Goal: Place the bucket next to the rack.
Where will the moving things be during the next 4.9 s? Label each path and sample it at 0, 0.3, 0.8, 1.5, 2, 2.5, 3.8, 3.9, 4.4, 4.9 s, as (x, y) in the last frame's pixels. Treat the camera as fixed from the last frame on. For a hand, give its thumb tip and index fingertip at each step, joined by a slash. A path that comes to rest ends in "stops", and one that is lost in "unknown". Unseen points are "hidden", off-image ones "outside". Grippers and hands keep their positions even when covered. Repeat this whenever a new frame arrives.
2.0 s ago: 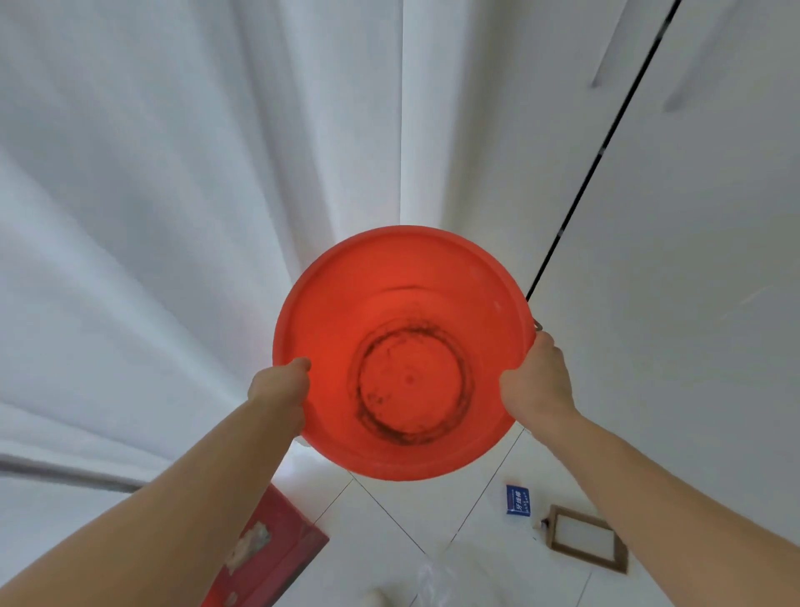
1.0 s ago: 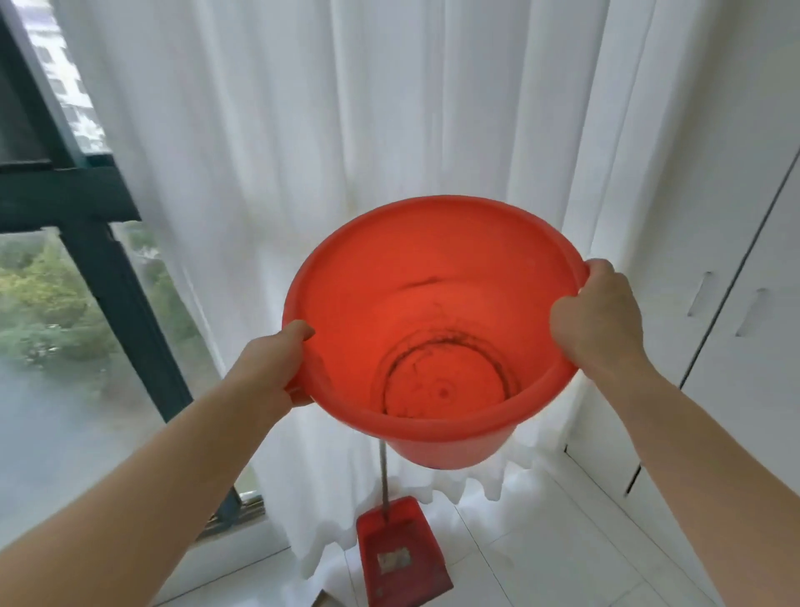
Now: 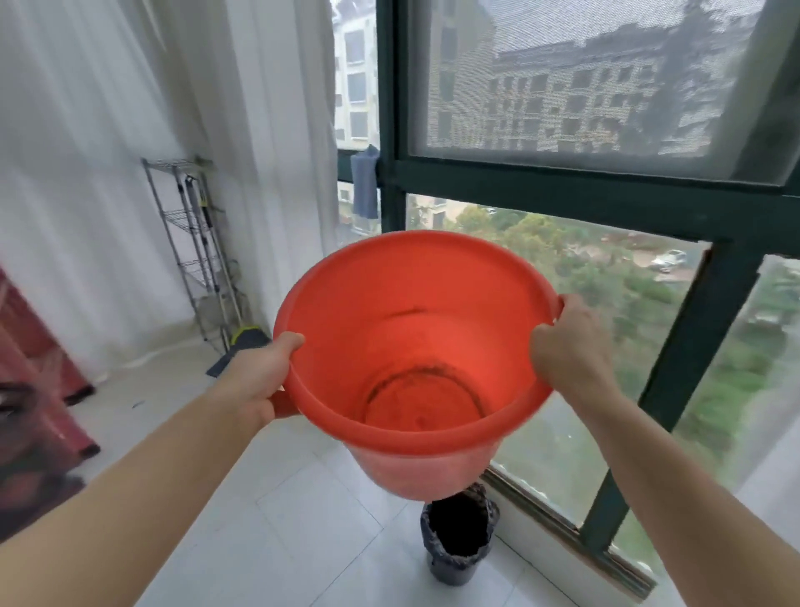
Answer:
red plastic bucket: (418, 359) (369, 345) (238, 345) (144, 294) (143, 270) (107, 252) (98, 264) (101, 270) (124, 311) (136, 333)
left hand: (304, 331)/(306, 349) (258, 336)/(262, 350) (121, 348)/(125, 367) (58, 293)/(60, 305) (78, 274)/(79, 284) (54, 252)/(53, 258) (64, 272)/(62, 278) (68, 276)/(66, 283) (94, 321)/(94, 325) (112, 345)/(113, 350)
right hand: (553, 329)/(553, 301) (482, 302)/(477, 280) (332, 292)/(331, 273) (217, 256)/(219, 248) (198, 240)/(198, 236) (158, 230)/(158, 226) (134, 250)/(133, 247) (136, 256)/(135, 254) (155, 299)/(154, 301) (163, 319)/(163, 319)

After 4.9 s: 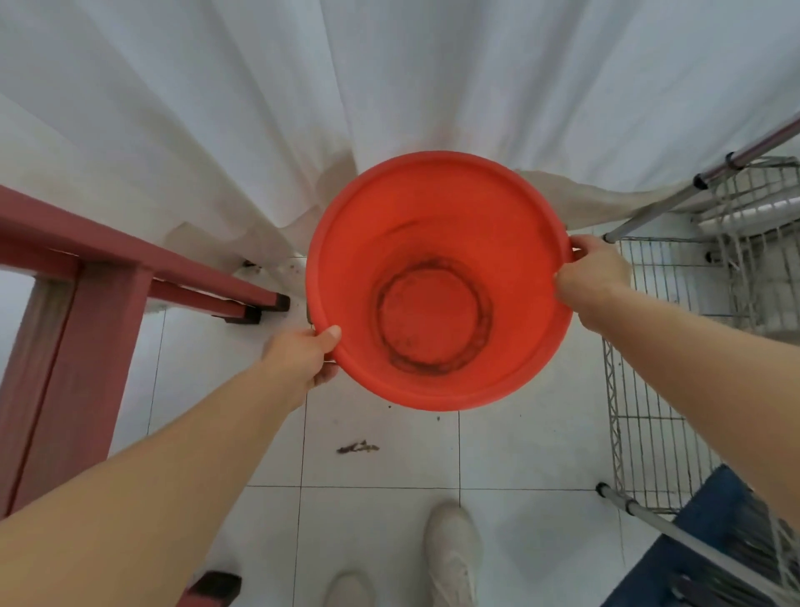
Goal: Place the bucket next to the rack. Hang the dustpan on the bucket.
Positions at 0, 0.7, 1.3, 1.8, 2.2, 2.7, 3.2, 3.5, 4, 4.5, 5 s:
red plastic bucket: (438, 282) (457, 267) stops
left hand: (339, 329)/(338, 337) (361, 283)/(360, 292) unknown
right hand: (569, 272)/(561, 238) (555, 245)/(542, 221) unknown

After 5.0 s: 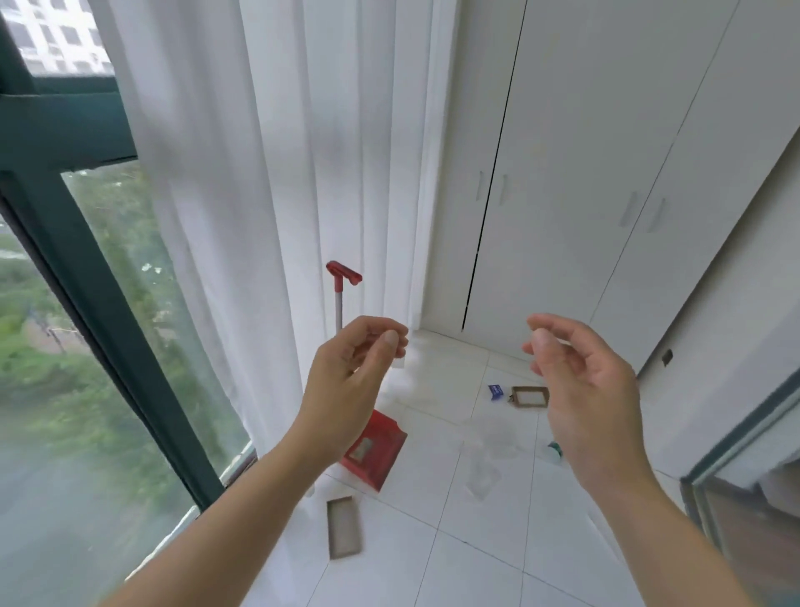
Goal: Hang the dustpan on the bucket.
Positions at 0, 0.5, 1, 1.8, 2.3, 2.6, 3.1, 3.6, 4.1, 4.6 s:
red long-handled dustpan: (372, 449) (372, 449) (372, 449) (365, 341) (389, 327) (427, 318) (473, 371) outside hidden hidden
left hand: (388, 335)/(407, 335) (390, 250)/(399, 247) (353, 262)/(354, 260) (342, 281)/(339, 280) (350, 275)/(354, 263) (364, 264)/(366, 254) (347, 365)/(362, 339) unknown
right hand: (538, 327)/(527, 316) (451, 224)/(444, 218) (376, 237)/(370, 235) (338, 270)/(333, 271) (352, 250)/(345, 250) (373, 233)/(361, 235) (358, 320)/(341, 328) unknown

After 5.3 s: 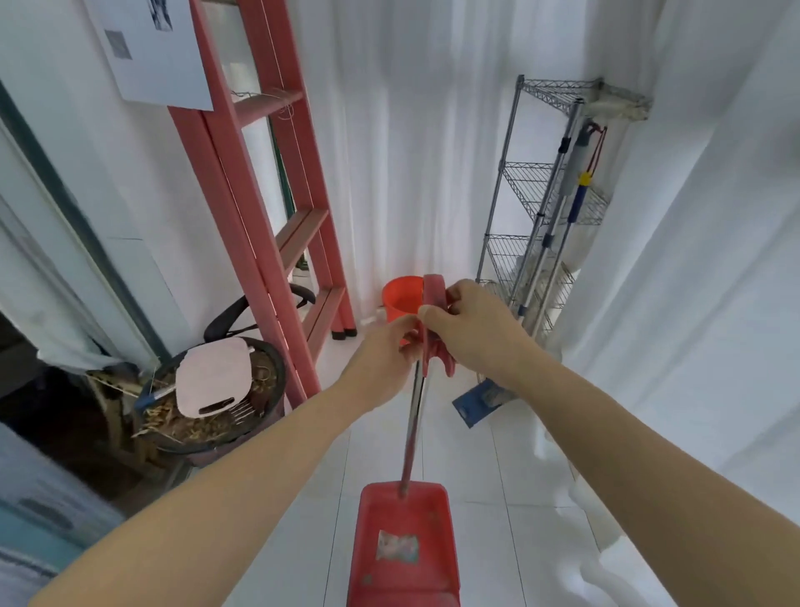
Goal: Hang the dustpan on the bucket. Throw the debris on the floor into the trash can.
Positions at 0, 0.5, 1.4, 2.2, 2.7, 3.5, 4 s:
red long-handled dustpan: (404, 546) (403, 360) (407, 282) (414, 277) (422, 285) (422, 285) hidden
left hand: (417, 340)/(425, 335) (410, 233)/(418, 232) (415, 206)/(423, 204) (423, 211)/(425, 211) (429, 143)/(431, 143) (487, 68)/(496, 75) (558, 106)/(561, 131)
right hand: (426, 304)/(435, 311) (410, 205)/(418, 210) (417, 186)/(423, 189) (423, 195)/(427, 197) (434, 133)/(433, 135) (501, 75)/(498, 92) (571, 147)/(569, 171)

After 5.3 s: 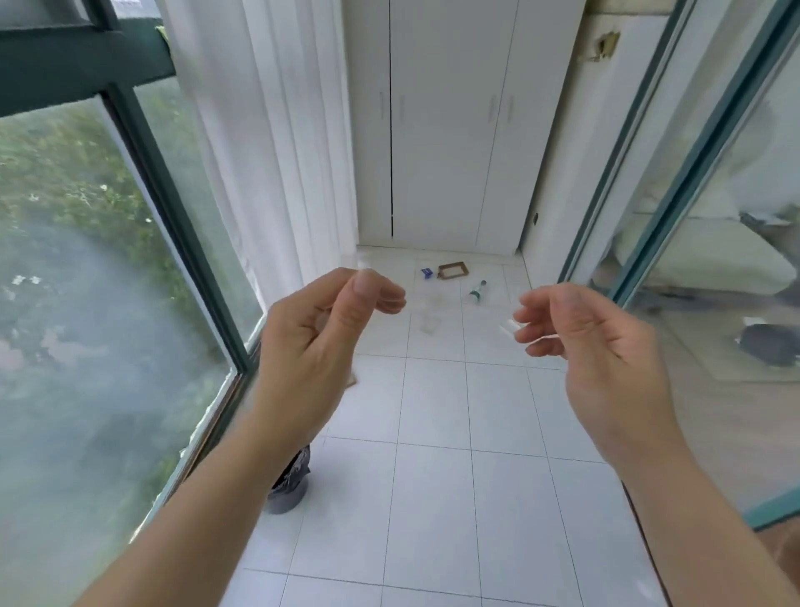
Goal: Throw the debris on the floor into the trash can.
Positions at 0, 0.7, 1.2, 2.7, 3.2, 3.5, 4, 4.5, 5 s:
clear plastic bottle with green cap: (478, 293) (478, 293) (478, 293) (478, 293) (478, 293) (478, 293) (478, 293) (471, 276) (469, 262)
left hand: (368, 268)/(402, 294) (489, 134)/(498, 152) (463, 113)/(470, 126) (446, 232)/(448, 238) (467, 236)/(467, 243) (465, 240)/(464, 246) (456, 267)/(455, 268) (446, 277)/(449, 278) (449, 257)/(451, 254)
right hand: (563, 288)/(520, 309) (563, 143)/(547, 158) (508, 115)/(498, 129) (460, 235)/(460, 239) (477, 237)/(476, 240) (475, 243)/(477, 246) (472, 282)/(482, 280) (467, 272)/(479, 267) (466, 259)/(478, 254)

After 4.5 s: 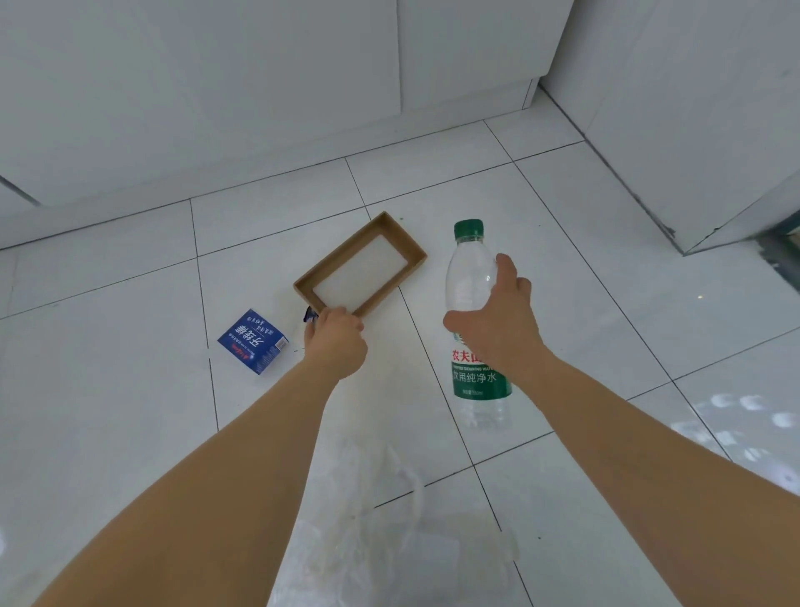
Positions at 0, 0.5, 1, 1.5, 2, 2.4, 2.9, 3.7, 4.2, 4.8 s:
shallow brown cardboard box: (361, 268) (348, 230) (47, 252) hidden hidden hidden hidden hidden hidden hidden
clear plastic bottle with green cap: (476, 325) (458, 276) (215, 242) hidden hidden hidden hidden hidden hidden hidden
left hand: (347, 339)/(361, 325) (319, 274)/(326, 240) outside unknown
right hand: (449, 316)/(493, 254) (429, 265)/(485, 201) (163, 233)/(254, 88) unknown

